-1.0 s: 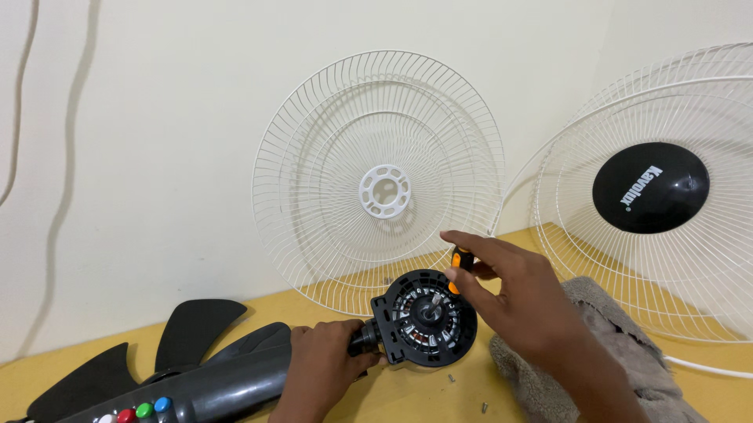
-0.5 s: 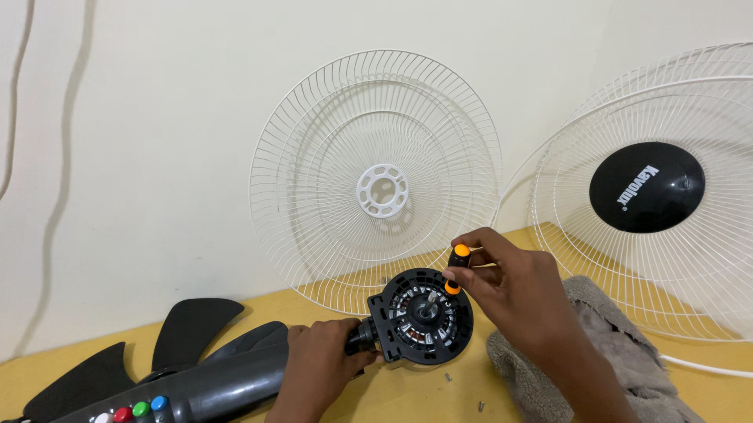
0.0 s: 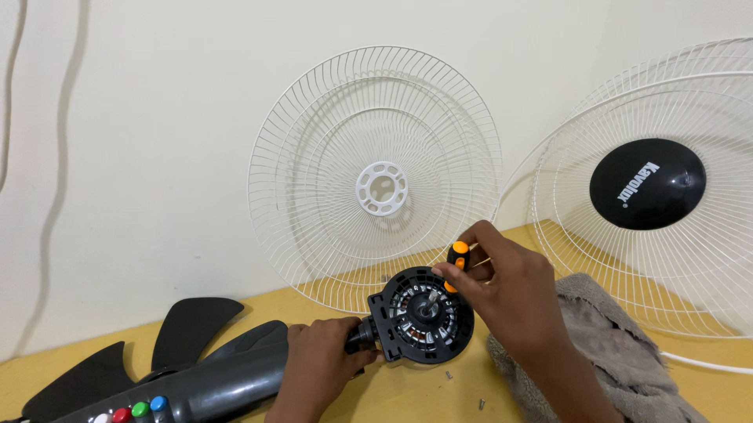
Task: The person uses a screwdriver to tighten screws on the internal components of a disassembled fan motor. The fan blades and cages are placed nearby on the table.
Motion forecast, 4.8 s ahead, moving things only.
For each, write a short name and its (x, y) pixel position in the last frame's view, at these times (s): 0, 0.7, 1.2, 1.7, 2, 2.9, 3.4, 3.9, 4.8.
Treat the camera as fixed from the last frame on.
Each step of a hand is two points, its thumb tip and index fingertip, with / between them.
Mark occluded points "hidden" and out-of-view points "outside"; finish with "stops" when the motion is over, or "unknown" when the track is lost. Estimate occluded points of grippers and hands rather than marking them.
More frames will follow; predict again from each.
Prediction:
right hand: (437, 271)/(460, 244) (449, 272)/(460, 254) (447, 269)/(457, 240) (453, 274)/(453, 252) (442, 261)/(478, 262) (452, 274)/(436, 238) (444, 270)/(459, 252) (446, 269)/(450, 237) (442, 269)/(464, 249)

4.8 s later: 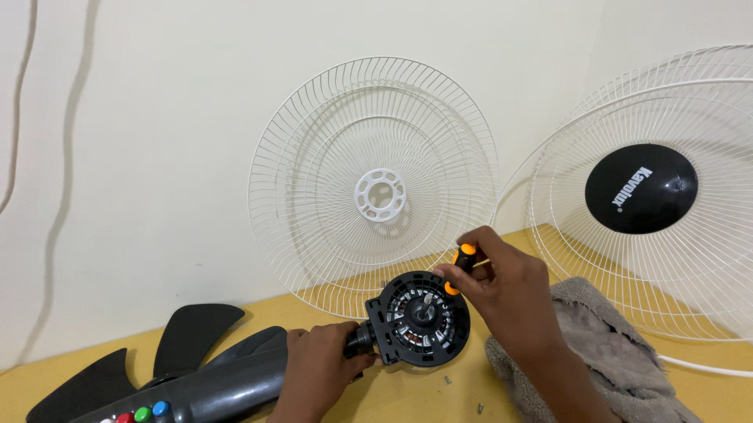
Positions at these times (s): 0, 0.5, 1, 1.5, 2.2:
right hand: (438, 272)/(459, 252) (449, 281)/(443, 258) (429, 273)/(465, 265) (456, 276)/(446, 238) (439, 274)/(445, 240)

